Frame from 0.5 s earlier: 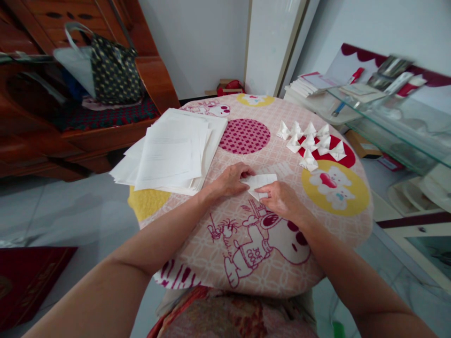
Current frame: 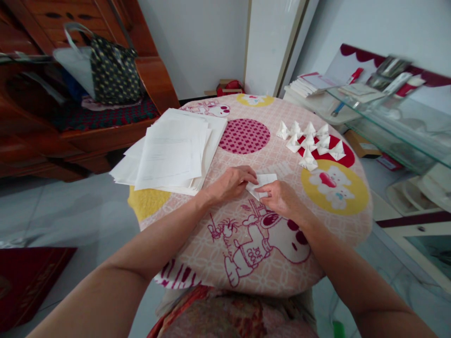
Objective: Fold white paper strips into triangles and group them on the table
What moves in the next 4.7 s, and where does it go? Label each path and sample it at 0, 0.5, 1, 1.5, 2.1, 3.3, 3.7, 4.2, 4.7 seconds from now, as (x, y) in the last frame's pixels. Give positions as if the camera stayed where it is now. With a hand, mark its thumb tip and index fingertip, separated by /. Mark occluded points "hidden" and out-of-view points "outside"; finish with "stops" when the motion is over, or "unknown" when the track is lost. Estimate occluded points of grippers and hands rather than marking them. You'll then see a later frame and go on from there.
left hand: (244, 183)/(257, 187) (246, 187)/(256, 194) (249, 187)/(257, 193) (250, 194)/(256, 199) (248, 200)/(259, 202) (249, 204)/(257, 206) (248, 206)/(262, 202) stops
right hand: (263, 199)/(254, 193) (263, 200)/(250, 195) (272, 202)/(263, 206) (272, 191)/(268, 178) (281, 194)/(267, 193) (260, 184)/(261, 188) (260, 183)/(261, 188) (261, 183)/(261, 188) (263, 187)/(259, 180)

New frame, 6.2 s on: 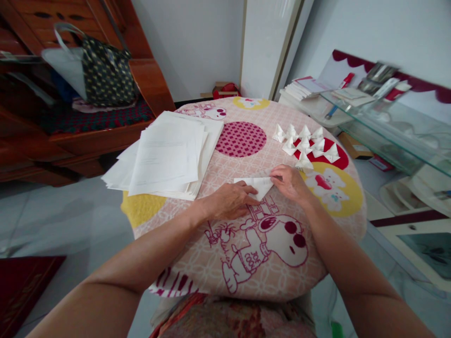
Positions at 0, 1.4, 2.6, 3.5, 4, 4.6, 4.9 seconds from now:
folded white paper: (257, 186) (255, 188) (256, 188) (254, 185) (255, 186) (252, 196) (253, 200)
left hand: (247, 211)/(260, 207) (243, 187)/(246, 179) (244, 187)/(249, 179) (254, 182)/(245, 186) (256, 192)/(256, 182) (254, 176)/(247, 184) (256, 180)/(248, 187)
right hand: (272, 179)/(269, 185) (265, 187)/(263, 174) (267, 187)/(266, 178) (255, 190)/(255, 192) (254, 187)/(256, 193) (256, 199)/(256, 201) (256, 202)/(256, 204)

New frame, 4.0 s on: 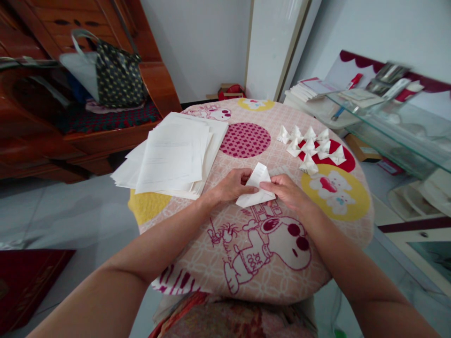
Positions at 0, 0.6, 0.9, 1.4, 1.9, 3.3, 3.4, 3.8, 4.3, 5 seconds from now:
folded white paper: (258, 187) (255, 197) (256, 200) (256, 202) (256, 190) (254, 194) stops
left hand: (259, 193)/(259, 183) (257, 177)/(250, 185) (259, 181)/(251, 187) (261, 181)/(257, 185) (254, 182)/(249, 176) (246, 193)/(247, 188) (244, 192)/(243, 189) (243, 192)/(246, 188) stops
right hand: (257, 188)/(260, 194) (259, 200)/(259, 202) (259, 202)/(259, 205) (258, 204)/(260, 206) (257, 193)/(259, 196) (260, 192)/(256, 186) (260, 191)/(257, 187) (260, 192)/(254, 188) (259, 191)/(256, 188) (258, 188)/(260, 191)

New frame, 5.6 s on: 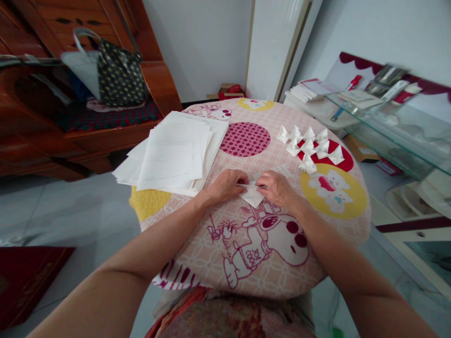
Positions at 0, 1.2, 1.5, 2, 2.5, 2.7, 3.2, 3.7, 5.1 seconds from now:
folded white paper: (253, 193) (256, 193) (255, 195) (257, 193) (255, 193) (252, 193) (252, 192) (256, 190) (251, 175)
left hand: (241, 188)/(246, 188) (244, 195)/(252, 195) (244, 195)/(252, 196) (245, 195)/(252, 196) (242, 195)/(247, 195) (237, 192)/(237, 196) (242, 187)/(243, 180) (246, 188)/(245, 189) (236, 179)/(240, 178)

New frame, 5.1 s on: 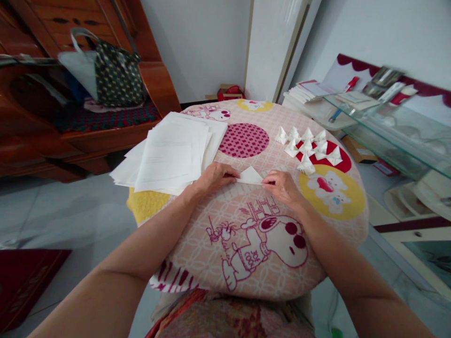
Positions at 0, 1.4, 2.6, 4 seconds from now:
left hand: (235, 180)/(239, 179) (236, 175)/(234, 177) (240, 185)/(255, 182) (244, 177)/(246, 176)
right hand: (262, 185)/(262, 190) (261, 179)/(265, 184) (265, 174)/(262, 176) (256, 176)/(260, 169)

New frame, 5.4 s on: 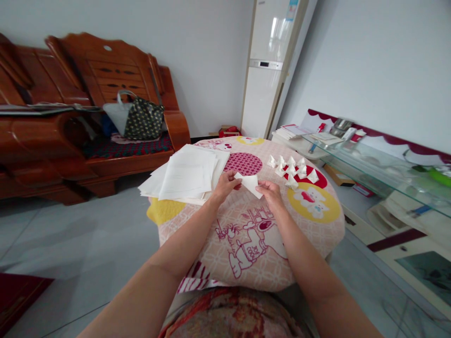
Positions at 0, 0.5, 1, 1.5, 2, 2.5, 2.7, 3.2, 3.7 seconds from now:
folded white paper: (250, 184) (257, 191) (258, 190) (257, 190) (257, 189) stops
left hand: (244, 181)/(240, 180) (253, 189)/(252, 182) (255, 190)/(252, 185) (256, 190)/(252, 186) (255, 188)/(256, 175) (254, 186)/(254, 178) stops

